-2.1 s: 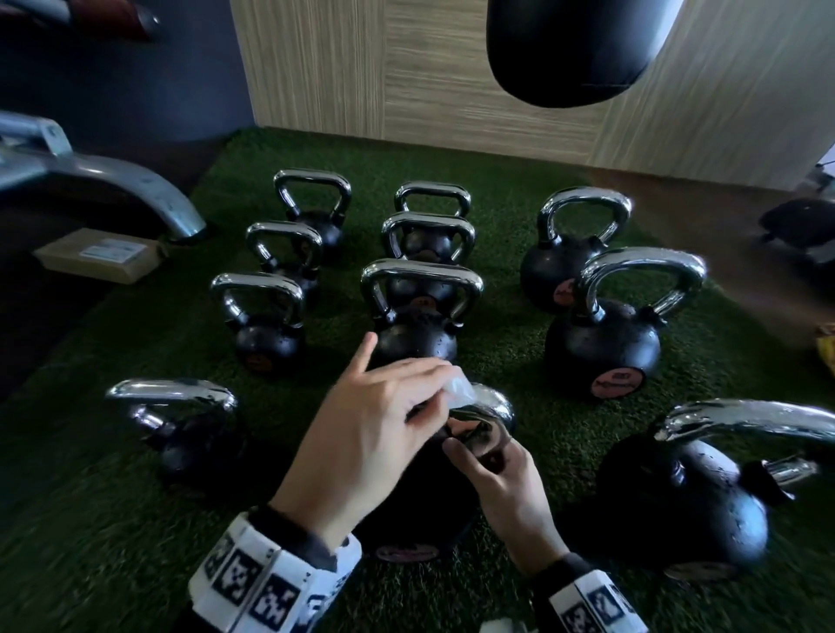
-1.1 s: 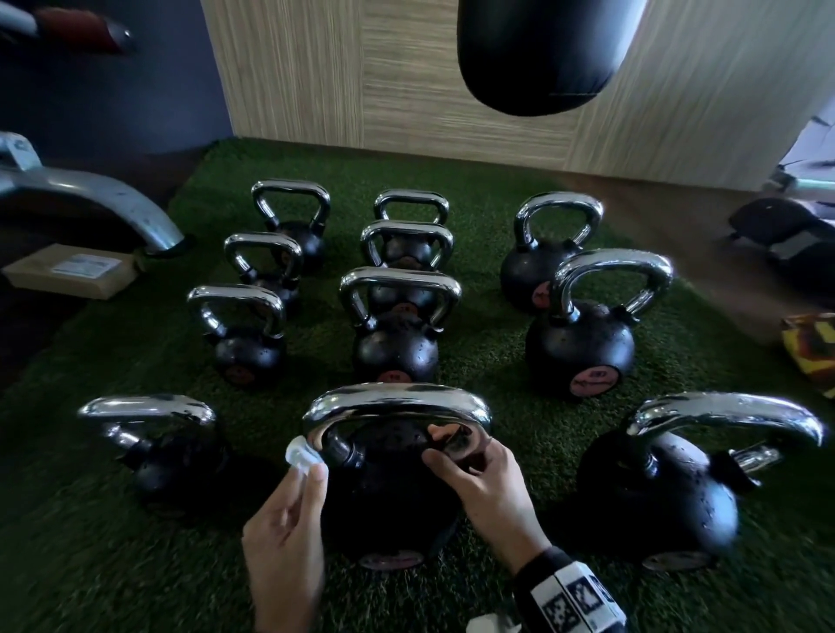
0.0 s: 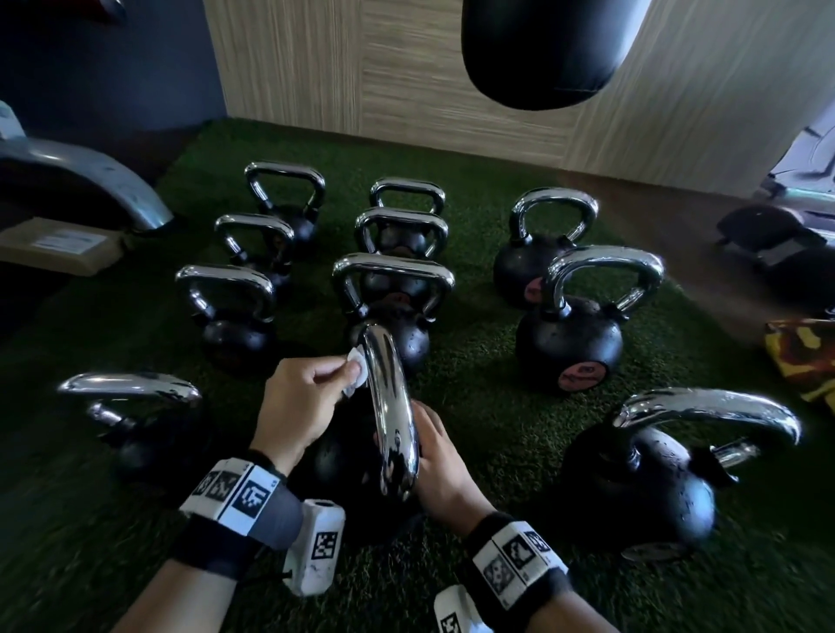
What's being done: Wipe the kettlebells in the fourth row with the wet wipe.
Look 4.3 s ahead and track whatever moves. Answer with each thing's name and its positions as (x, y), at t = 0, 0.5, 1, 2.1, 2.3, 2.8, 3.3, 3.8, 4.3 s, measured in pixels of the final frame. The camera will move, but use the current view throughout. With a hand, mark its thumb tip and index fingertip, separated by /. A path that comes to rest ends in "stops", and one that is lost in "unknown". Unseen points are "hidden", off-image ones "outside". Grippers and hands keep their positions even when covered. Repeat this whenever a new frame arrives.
white wet wipe: (356, 368) (361, 358) (382, 442) (339, 429) (356, 432) (451, 377) (440, 408) (406, 386) (411, 353)
black kettlebell with chrome handle: (372, 444) (373, 442) (375, 441) (369, 448) (369, 448) (369, 448) (381, 429) (369, 407) (377, 404)
left hand: (361, 359)/(356, 374) (355, 367)/(363, 347) (375, 469)/(384, 440) (319, 459)/(340, 439) (344, 422)/(362, 446) (377, 522)/(348, 402) (409, 498)/(380, 393) (366, 520)/(380, 391) (371, 513)/(381, 388)
right hand: (386, 440)/(390, 396) (386, 442)/(392, 397) (388, 440)/(391, 398) (362, 453)/(358, 402) (361, 458)/(358, 400) (451, 383)/(459, 363) (442, 403)/(444, 397) (405, 379)/(409, 370) (411, 355)/(419, 339)

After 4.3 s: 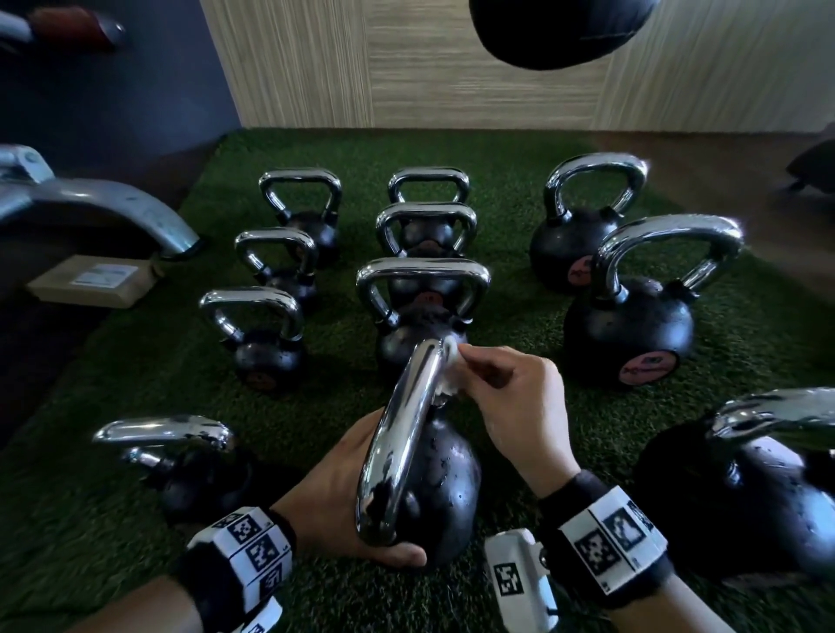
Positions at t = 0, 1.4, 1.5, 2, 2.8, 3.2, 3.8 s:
white wet wipe: (450, 368) (404, 534) (400, 540) (415, 523) (438, 419) (447, 380) (455, 404)
black kettlebell with chrome handle: (417, 459) (409, 466) (407, 468) (408, 468) (410, 468) (410, 469) (408, 478)
left hand: (424, 555)/(420, 417) (430, 539)/(420, 415) (427, 552)/(423, 406) unknown
right hand: (450, 371)/(458, 351) (404, 550)/(412, 518) (398, 557)/(408, 524) (405, 503)/(400, 505) (419, 405)/(424, 395) (434, 393)/(446, 389) (446, 413)/(486, 411)

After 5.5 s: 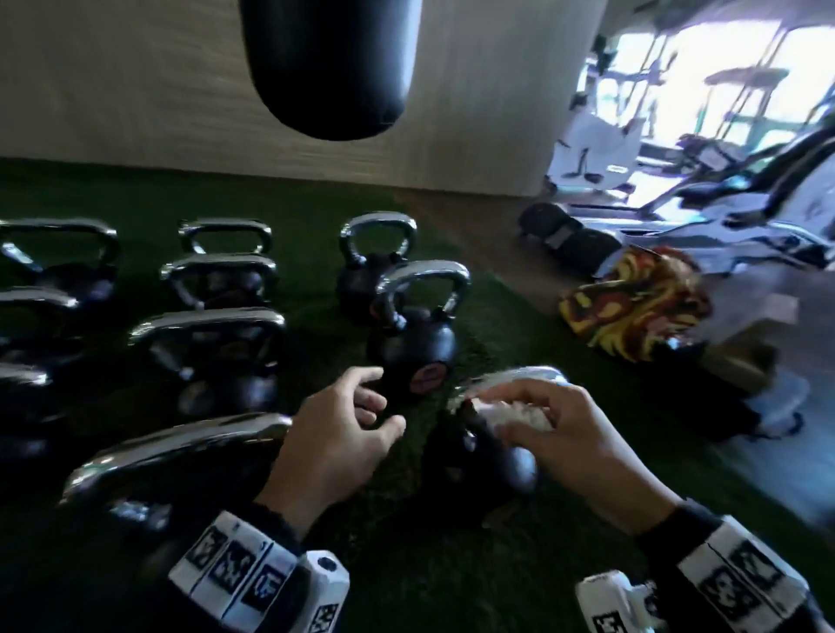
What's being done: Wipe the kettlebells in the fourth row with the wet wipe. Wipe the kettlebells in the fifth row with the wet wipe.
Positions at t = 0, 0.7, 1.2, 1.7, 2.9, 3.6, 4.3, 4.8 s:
white wet wipe: (511, 416) (558, 339) (524, 360) (542, 361) (552, 447) (504, 379) (459, 401) (445, 439)
black kettlebell with chrome handle: (485, 450) (507, 435) (511, 437) (519, 429) (553, 402) (553, 402) (512, 435) (509, 435)
left hand: (406, 422)/(390, 373) (512, 467)/(466, 456) (511, 465)/(470, 448) (504, 464)/(467, 445) (500, 452)/(518, 485) (523, 374)/(506, 389) (459, 404)/(451, 385) (456, 448)/(462, 433)
right hand: (489, 426)/(480, 402) (554, 344)/(549, 331) (540, 363)/(532, 354) (556, 368)/(554, 371) (551, 446)/(548, 436) (576, 397)/(583, 385) (509, 431)/(513, 423) (509, 437)/(518, 422)

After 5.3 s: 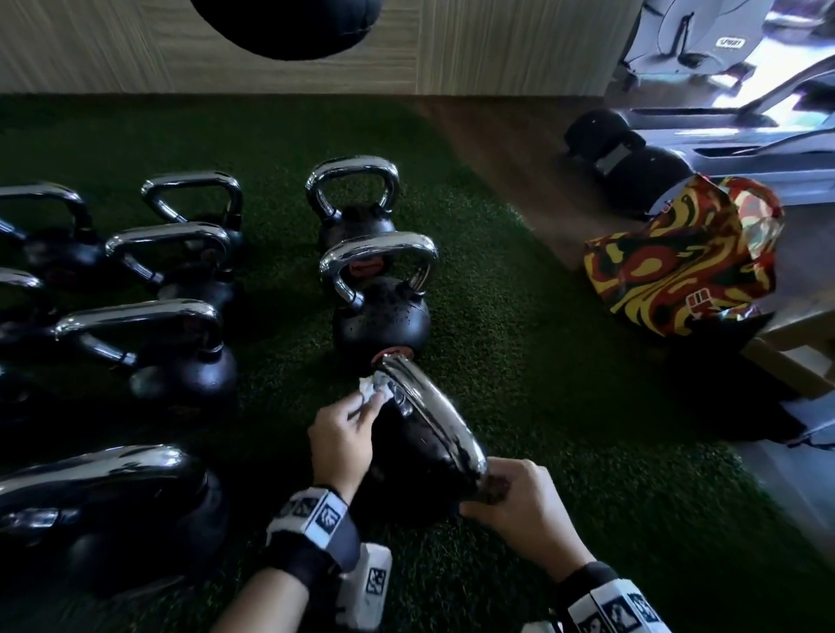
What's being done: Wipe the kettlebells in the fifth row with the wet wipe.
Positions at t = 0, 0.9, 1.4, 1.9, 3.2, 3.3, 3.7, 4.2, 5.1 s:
white wet wipe: (374, 388) (390, 353) (403, 360) (411, 500) (394, 386) (405, 387) (471, 374) (462, 392) (439, 377)
black kettlebell with chrome handle: (424, 444) (407, 429) (407, 435) (408, 431) (421, 442) stops
left hand: (382, 392)/(369, 428) (400, 355)/(405, 359) (406, 374)/(400, 367) (417, 500)/(417, 487) (360, 365)/(400, 380) (361, 371)/(395, 377) (450, 537)/(395, 398) (431, 494)/(418, 427) (420, 513)/(404, 397)
right hand: (462, 511)/(471, 493) (422, 454)/(432, 399) (413, 452)/(428, 398) (411, 458)/(426, 400) (397, 389)/(400, 375) (409, 386)/(414, 378) (473, 371)/(482, 375) (458, 390)/(464, 396) (432, 385)/(427, 371)

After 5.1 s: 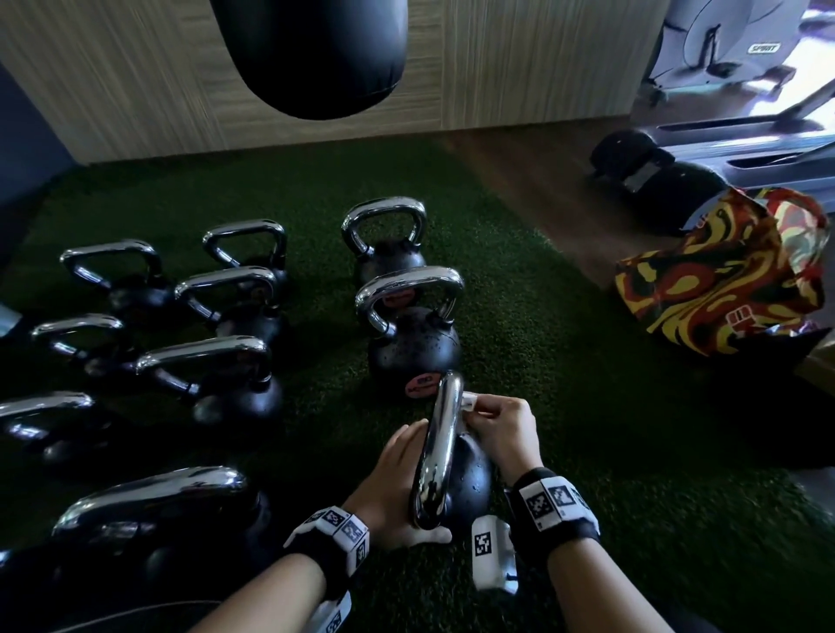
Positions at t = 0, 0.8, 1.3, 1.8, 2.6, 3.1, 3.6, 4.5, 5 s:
white wet wipe: (468, 402) (462, 423) (456, 494) (455, 496) (453, 498) (462, 449) (471, 407) (430, 409) (473, 369)
right hand: (462, 411)/(457, 397) (458, 422)/(455, 411) (453, 504)/(460, 495) (455, 496)/(456, 489) (448, 497)/(433, 500) unknown

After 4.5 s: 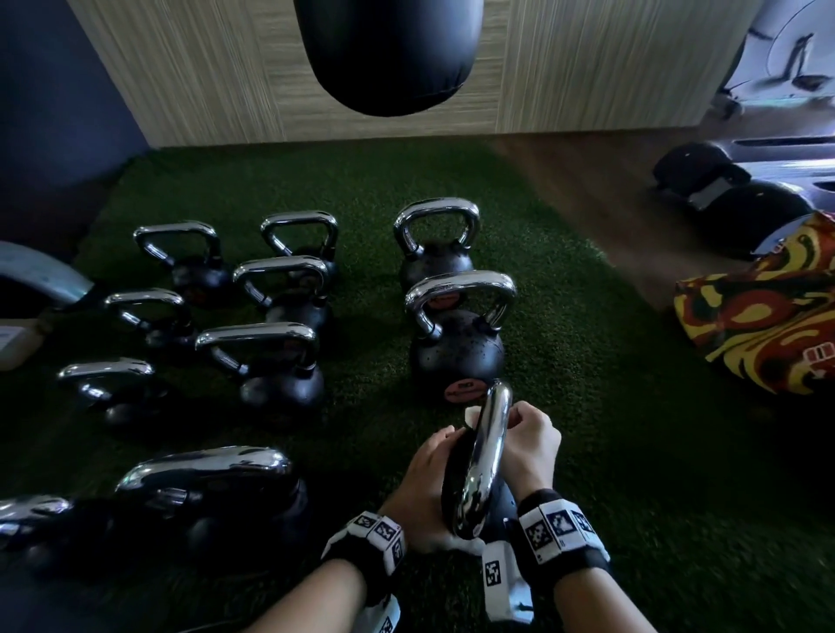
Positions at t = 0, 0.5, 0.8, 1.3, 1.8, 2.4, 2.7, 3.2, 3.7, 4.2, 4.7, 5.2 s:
white wet wipe: (474, 416) (522, 380) (533, 383) (553, 388) (578, 394) (539, 282) (523, 267) (465, 264) (480, 264) (515, 287) (505, 326) (523, 279)
left hand: (488, 548)/(462, 428) (517, 518)/(494, 413) (497, 507)/(492, 409) (436, 479)/(520, 415) (414, 400)/(449, 360) (392, 333)/(393, 295) (423, 347)/(399, 316) (464, 343)/(443, 329) (464, 345)/(441, 337) (462, 343)/(443, 328) (457, 347)/(429, 350) (458, 305)/(462, 294)
right hand: (475, 410)/(504, 434) (518, 383)/(518, 382) (498, 414)/(483, 385) (540, 461)/(538, 432) (564, 421)/(539, 377) (523, 314)/(514, 263) (501, 284)/(515, 250) (456, 278)/(457, 276) (485, 265)/(479, 275) (517, 291)/(504, 285) (507, 328)/(507, 333) (527, 283)/(526, 271)

